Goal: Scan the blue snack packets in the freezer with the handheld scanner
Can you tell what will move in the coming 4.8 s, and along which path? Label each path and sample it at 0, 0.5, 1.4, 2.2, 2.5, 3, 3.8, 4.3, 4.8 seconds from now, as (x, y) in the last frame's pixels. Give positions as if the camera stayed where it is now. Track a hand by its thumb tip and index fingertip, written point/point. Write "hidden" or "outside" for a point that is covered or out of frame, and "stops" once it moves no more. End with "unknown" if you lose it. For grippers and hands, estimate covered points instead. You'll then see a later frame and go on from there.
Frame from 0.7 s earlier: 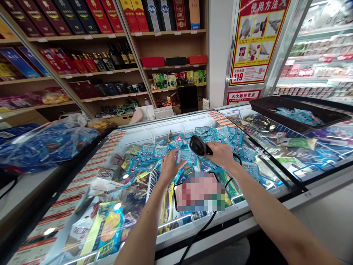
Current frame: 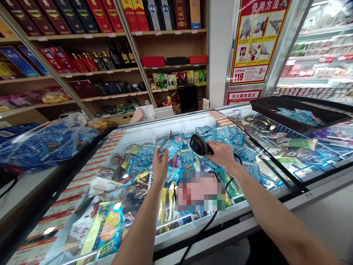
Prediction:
black handheld barcode scanner: (200, 146) (200, 147) (196, 152) (195, 153) (197, 151) stops
blue snack packet: (170, 149) (170, 147) (175, 149) (176, 148) (171, 150) (153, 154) hidden hidden hidden
blue snack packet: hidden hidden hidden hidden (187, 159) (187, 159) (185, 156) (183, 157) (177, 149)
left hand: (169, 152)/(165, 147) (175, 154)/(167, 148) (170, 152)/(168, 148) (171, 152)/(169, 148) (166, 152)/(162, 146) (169, 156)/(169, 152) (183, 158)/(176, 155) (181, 158)/(176, 153) (177, 157)/(169, 149)
right hand: (208, 152)/(208, 146) (206, 153)/(207, 147) (204, 157)/(203, 150) (203, 158)/(202, 152) (204, 156)/(203, 149) stops

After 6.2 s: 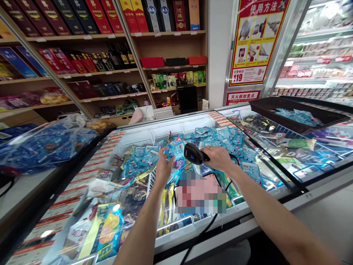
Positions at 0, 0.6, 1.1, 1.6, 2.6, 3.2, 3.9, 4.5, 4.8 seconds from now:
black handheld barcode scanner: (195, 154) (200, 146) (202, 144) (202, 144) (200, 146) (200, 146) (195, 154) (195, 156) (194, 157)
blue snack packet: (175, 149) (145, 156) hidden hidden hidden hidden hidden hidden hidden
blue snack packet: hidden hidden (199, 156) (199, 156) (182, 155) (177, 156) (170, 147) (173, 146) (173, 147)
left hand: (174, 157)/(169, 150) (162, 157)/(152, 148) (173, 157)/(173, 158) (193, 165)/(200, 158) (182, 159)/(174, 151) (174, 155)/(172, 153) (170, 154)/(166, 153) stops
right hand: (204, 159)/(202, 153) (206, 153)/(207, 145) (208, 151)/(209, 145) (208, 151)/(209, 144) (208, 152)/(208, 147) (207, 152)/(207, 146) (204, 159)/(203, 153) (203, 161)/(201, 155) (202, 162)/(201, 156)

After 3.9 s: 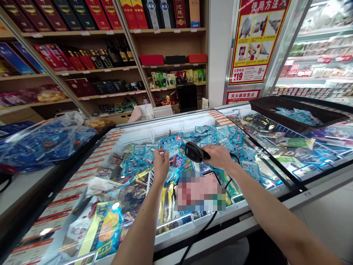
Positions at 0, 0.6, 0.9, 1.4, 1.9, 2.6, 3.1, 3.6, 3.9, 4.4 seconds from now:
black handheld barcode scanner: (195, 152) (195, 154) (194, 156) (194, 155) (198, 149) (199, 146) (202, 146) (204, 142) (204, 142) (203, 145)
blue snack packet: (170, 145) (173, 145) (173, 145) (173, 146) (146, 152) hidden hidden hidden hidden hidden
blue snack packet: hidden hidden hidden hidden hidden hidden (188, 137) (190, 135) (189, 137) (186, 147)
left hand: (170, 152)/(166, 151) (170, 152)/(168, 151) (171, 152)/(168, 151) (171, 152)/(169, 150) (162, 153)/(158, 146) (174, 154)/(172, 147) (180, 155)/(180, 147) (190, 139)/(184, 131) (190, 142)/(188, 135) (185, 153)/(186, 152)
right hand: (204, 157)/(203, 151) (203, 159)/(201, 153) (202, 160)/(201, 154) (202, 159)/(201, 153) (203, 156)/(204, 148) (206, 153)/(206, 147) (210, 152)/(211, 146) stops

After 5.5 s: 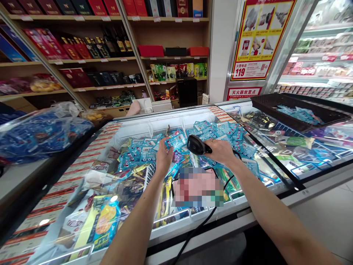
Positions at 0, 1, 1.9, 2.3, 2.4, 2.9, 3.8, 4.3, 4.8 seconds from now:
blue snack packet: (176, 141) (176, 141) (175, 140) (137, 147) (137, 151) hidden hidden hidden hidden
blue snack packet: hidden hidden hidden (185, 146) (185, 146) (185, 146) (182, 147) (173, 142) (174, 143)
left hand: (173, 148)/(169, 139) (174, 148)/(170, 139) (171, 147)/(166, 139) (164, 148)/(156, 137) (171, 149)/(169, 139) (176, 150)/(177, 144) (181, 153)/(178, 148) (174, 148)/(167, 138) (171, 146)/(165, 141)

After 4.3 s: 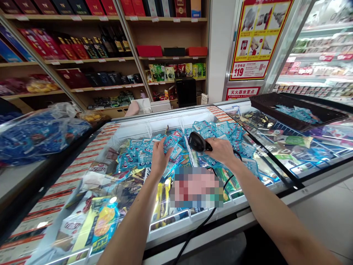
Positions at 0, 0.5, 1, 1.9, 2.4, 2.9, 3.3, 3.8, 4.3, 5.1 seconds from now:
black handheld barcode scanner: (199, 143) (196, 145) (195, 147) (204, 136) (207, 134) (210, 132) (208, 132) (204, 136) (197, 144) (195, 151)
blue snack packet: (172, 142) (173, 143) (174, 144) (142, 153) hidden hidden hidden hidden hidden hidden
blue snack packet: hidden hidden hidden hidden (202, 146) (202, 145) (192, 144) (184, 145) (172, 140) (174, 141)
left hand: (173, 148)/(166, 138) (170, 147)/(164, 141) (172, 148)/(170, 146) (163, 148)/(150, 140) (183, 154)/(187, 147) (200, 158)/(204, 146) (190, 153)/(189, 151) (185, 151)/(180, 141) (173, 145)/(166, 141) (175, 145)/(168, 142)
right hand: (206, 150)/(206, 143) (203, 152)/(204, 145) (203, 153)/(202, 146) (209, 144)/(212, 139) (212, 142)/(215, 137) (214, 140)/(218, 136) (213, 141)/(217, 137) (209, 144)/(212, 140) (204, 151)/(206, 144) (203, 156)/(203, 151)

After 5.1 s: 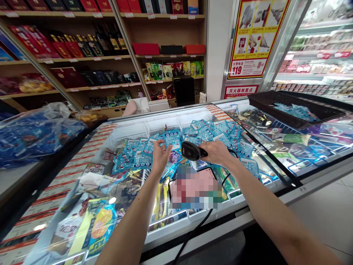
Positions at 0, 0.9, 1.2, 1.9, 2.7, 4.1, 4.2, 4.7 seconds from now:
black handheld barcode scanner: (192, 151) (192, 151) (195, 146) (199, 141) (200, 140) (196, 143) (195, 144) (193, 148)
blue snack packet: (172, 141) (172, 141) (168, 139) (154, 147) hidden hidden hidden hidden
blue snack packet: hidden hidden hidden (187, 142) (181, 145) (171, 138) stops
left hand: (173, 145)/(165, 142) (173, 146)/(165, 142) (168, 145)/(161, 140) (173, 149)/(173, 147) (180, 152)/(180, 150) (168, 144)/(165, 145) stops
right hand: (201, 156)/(201, 150) (201, 156)/(199, 150) (202, 152)/(203, 146) (206, 148)/(208, 142) (205, 147)/(209, 142) (202, 151)/(204, 144) (201, 151)/(204, 145) (201, 154)/(201, 147)

